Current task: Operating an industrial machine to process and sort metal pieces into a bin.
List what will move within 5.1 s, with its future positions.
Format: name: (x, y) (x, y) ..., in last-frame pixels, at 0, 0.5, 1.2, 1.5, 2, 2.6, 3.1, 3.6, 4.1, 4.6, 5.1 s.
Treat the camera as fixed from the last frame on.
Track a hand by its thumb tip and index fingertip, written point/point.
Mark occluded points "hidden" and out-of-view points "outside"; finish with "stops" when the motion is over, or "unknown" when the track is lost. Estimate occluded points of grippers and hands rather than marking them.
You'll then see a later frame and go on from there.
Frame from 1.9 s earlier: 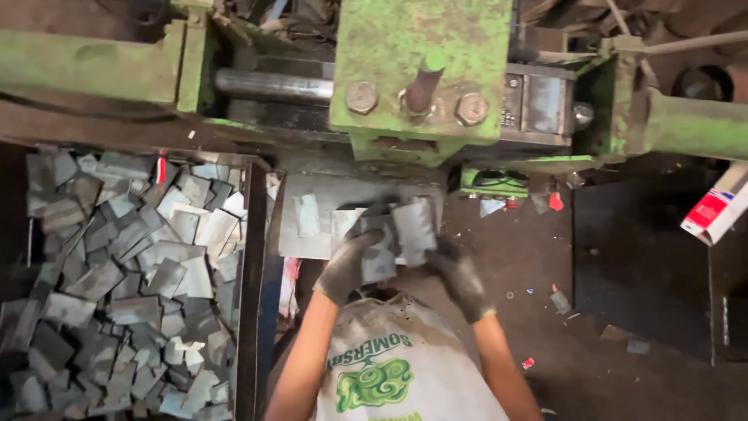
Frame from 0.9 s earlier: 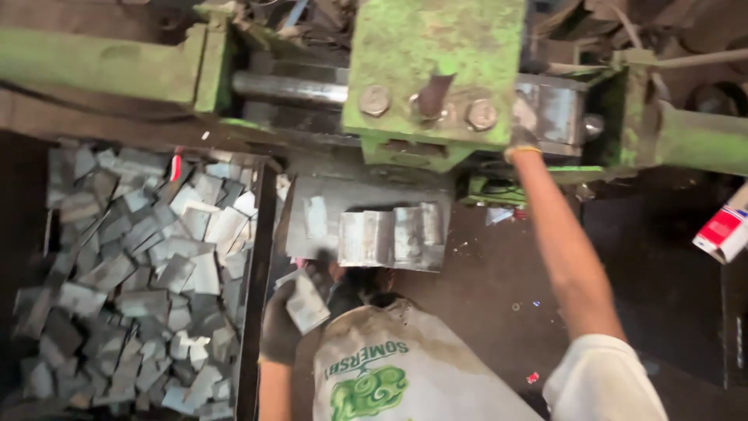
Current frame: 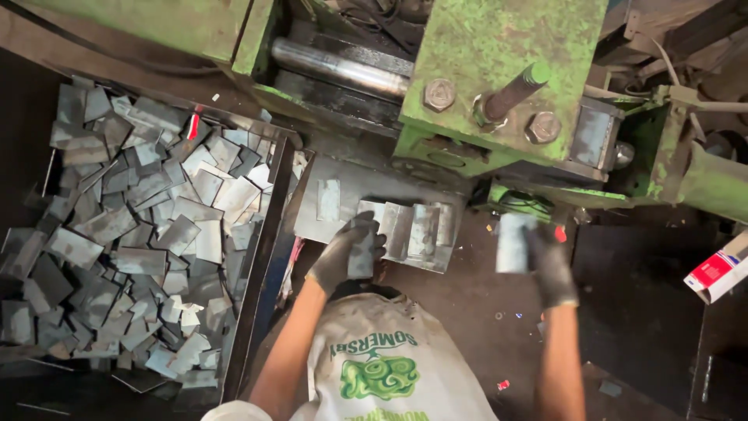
grey metal plate: (514, 243) (363, 201) (367, 216) (369, 223) stops
grey metal plate: (361, 254) (330, 277) (379, 243) (402, 240) (496, 195) (483, 105) (472, 101) stops
grey metal plate: hidden hidden hidden hidden (431, 248) (326, 281) (312, 266) (315, 256) (318, 245) (309, 228) (282, 198)
left hand: (364, 231)/(372, 215) (313, 261)/(326, 243) (374, 243)/(378, 208) (415, 224)/(431, 213) (440, 223)/(446, 200) (315, 248)/(324, 239) (292, 237)/(310, 229) (285, 223)/(320, 216) (295, 193)/(322, 192) (264, 197)/(256, 168) (291, 170)/(288, 159)
right hand: (526, 228)/(538, 212) (368, 191)/(369, 169) (397, 259)/(400, 227) (423, 278)/(434, 242) (523, 209)/(536, 201) (498, 155)/(513, 120) (493, 220)/(493, 214) (462, 240)/(461, 229) (316, 249)/(317, 234) (305, 228)/(311, 221) (280, 195)/(282, 189)

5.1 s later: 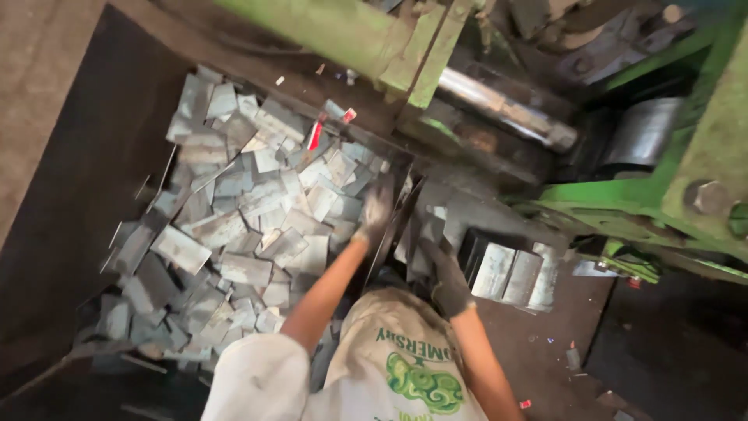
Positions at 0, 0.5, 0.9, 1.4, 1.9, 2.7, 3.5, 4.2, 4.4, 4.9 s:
grey metal plate: (566, 141) (566, 141) (566, 141) (566, 141) (566, 141) (566, 141) (553, 255) hidden hidden hidden
grey metal plate: (746, 222) (746, 222) (746, 222) (746, 222) (746, 222) (746, 222) (746, 222) (746, 222) (569, 130) (556, 280)
grey metal plate: (560, 135) (560, 135) (560, 135) (560, 135) (517, 146) (484, 261) (499, 259) stops
grey metal plate: (423, 242) (460, 286) (449, 252) (428, 242) (412, 262) (534, 117) (453, 213) (458, 197) (417, 253) (450, 219)
grey metal plate: hidden (383, 181) hidden hidden hidden hidden (527, 97) stops
left hand: (397, 192)/(392, 179) (378, 175)/(376, 161) (430, 239)/(442, 231) (422, 207)/(456, 212) (407, 232)/(426, 241) (545, 94)/(542, 77) (449, 209)/(459, 189) (463, 168)/(471, 180) (416, 229)/(430, 235) (441, 217)/(452, 201)
right hand: (426, 240)/(419, 230) (463, 288)/(465, 261) (469, 246)/(457, 233) (547, 152)/(551, 142) (567, 160)/(579, 127) (496, 264)/(521, 252) (568, 259)/(569, 235) (523, 173)/(546, 163) (565, 136)/(588, 112) (578, 279)/(583, 269)

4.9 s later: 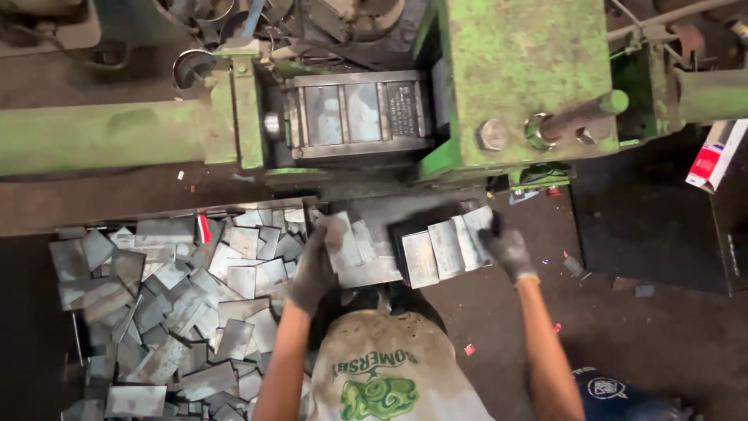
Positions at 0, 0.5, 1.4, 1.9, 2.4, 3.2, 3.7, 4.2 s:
grey metal plate: (340, 240) (398, 108) (386, 116) (379, 121) hidden hidden hidden hidden
grey metal plate: hidden hidden hidden hidden hidden (277, 299) (264, 290) (317, 296)
grey metal plate: hidden hidden hidden hidden hidden hidden (262, 277) (310, 307)
left hand: (326, 245)/(328, 227) (384, 82)/(396, 95) (365, 350)/(362, 338) (302, 340)/(300, 331) (219, 326)/(188, 322) (246, 297)/(212, 299) (247, 276)/(259, 265) (227, 300)/(227, 291)
right hand: (482, 229)/(486, 216) (476, 247)/(486, 233) (544, 175)/(532, 171) (526, 218)/(521, 228) unknown

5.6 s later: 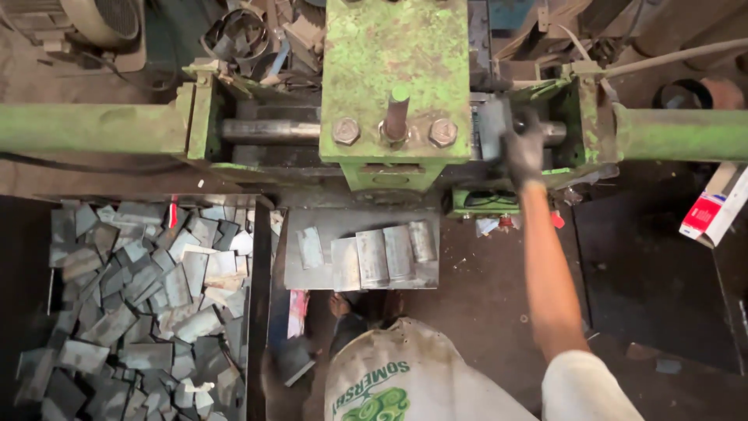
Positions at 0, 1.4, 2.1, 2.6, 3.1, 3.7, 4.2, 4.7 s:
grey metal plate: hidden (489, 123) (372, 253) (373, 246) stops
grey metal plate: (292, 360) (307, 332) (337, 290) (493, 143) (483, 113) stops
grey metal plate: hidden hidden hidden (359, 285) (312, 321) (304, 325) (376, 265) hidden
left hand: (270, 348)/(293, 337) (291, 320)/(304, 308) (323, 281)/(327, 262) (354, 256)/(359, 241) (296, 306)/(308, 297) (282, 313)/(297, 303) (348, 257)/(355, 246) (347, 260)/(362, 252)
right hand: (498, 134)/(503, 127) (488, 135)/(499, 122) (389, 253)/(388, 243) (498, 158)/(508, 137) (483, 122)/(490, 118) (355, 252)/(354, 225) (372, 247)/(372, 227) (473, 141)/(485, 119)

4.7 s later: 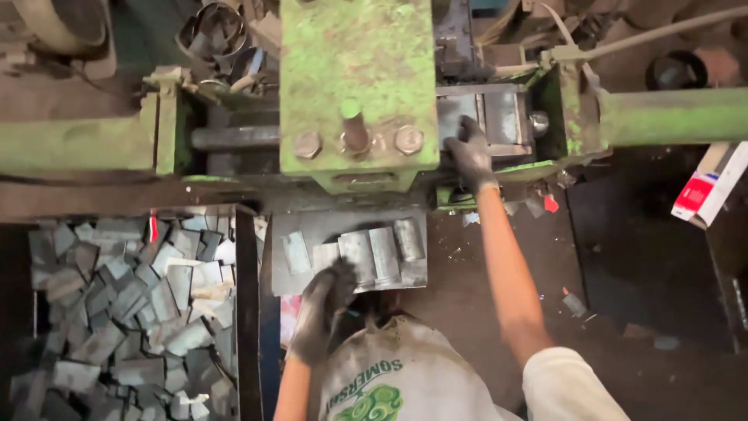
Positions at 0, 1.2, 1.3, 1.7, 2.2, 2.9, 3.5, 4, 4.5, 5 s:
grey metal plate: hidden (419, 116) (419, 116) (419, 116) (419, 116) (419, 116) (419, 116) (419, 116) (419, 116) (388, 114)
grey metal plate: hidden hidden hidden hidden hidden hidden hidden (118, 223) (153, 237) (210, 279)
left hand: (327, 277)/(344, 266) (299, 272)/(296, 263) (310, 269)/(302, 260) (337, 269)/(309, 256) (323, 284)/(326, 272) (212, 263)/(216, 239) (212, 275)/(221, 268) (158, 218)/(162, 190) (179, 228)/(204, 213) (218, 249)/(251, 245)
right hand: (455, 142)/(467, 116) (464, 213)/(462, 210) (463, 223)/(462, 210) (386, 226)/(387, 219) (374, 228)/(379, 214) (301, 235)/(306, 222) (302, 246)/(311, 236) (237, 252)/(242, 238) (198, 241)/(208, 230) (299, 119)/(315, 107)

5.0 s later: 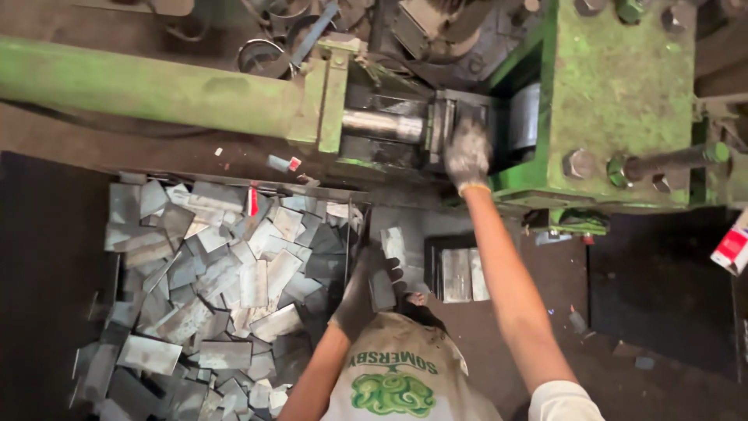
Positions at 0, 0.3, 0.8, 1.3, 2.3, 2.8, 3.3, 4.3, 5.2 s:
grey metal plate: (618, 159) (618, 159) (618, 159) (618, 159) (618, 159) (474, 125) (529, 256) (498, 257) hidden
grey metal plate: (462, 131) (462, 131) (462, 131) (480, 118) (486, 255) (500, 260) (515, 266) (515, 266) hidden
grey metal plate: (470, 126) (445, 199) (454, 269) hidden hidden (483, 266) (483, 266) (483, 266) hidden
grey metal plate: (381, 289) (368, 288) (430, 175) (432, 117) stops
grey metal plate: hidden hidden hidden (402, 206) (457, 120) stops
rust-stained metal plate: hidden hidden hidden hidden (413, 174) (383, 285) (415, 220) (482, 124) hidden
left hand: (362, 252)/(383, 249) (356, 254)/(372, 255) (423, 151)/(426, 143) (407, 188)/(409, 183) (416, 145)/(409, 132) (377, 265)/(389, 275) (403, 217)/(411, 208) (472, 185)/(475, 152) (456, 259)/(422, 238)
right hand: (454, 129)/(470, 121) (473, 199)/(472, 175) (449, 288)/(467, 261) (445, 154)/(462, 133) (476, 240)/(485, 225) (473, 131)/(482, 116) (537, 256)/(546, 237) (549, 252)/(544, 247) (513, 231)/(505, 217)

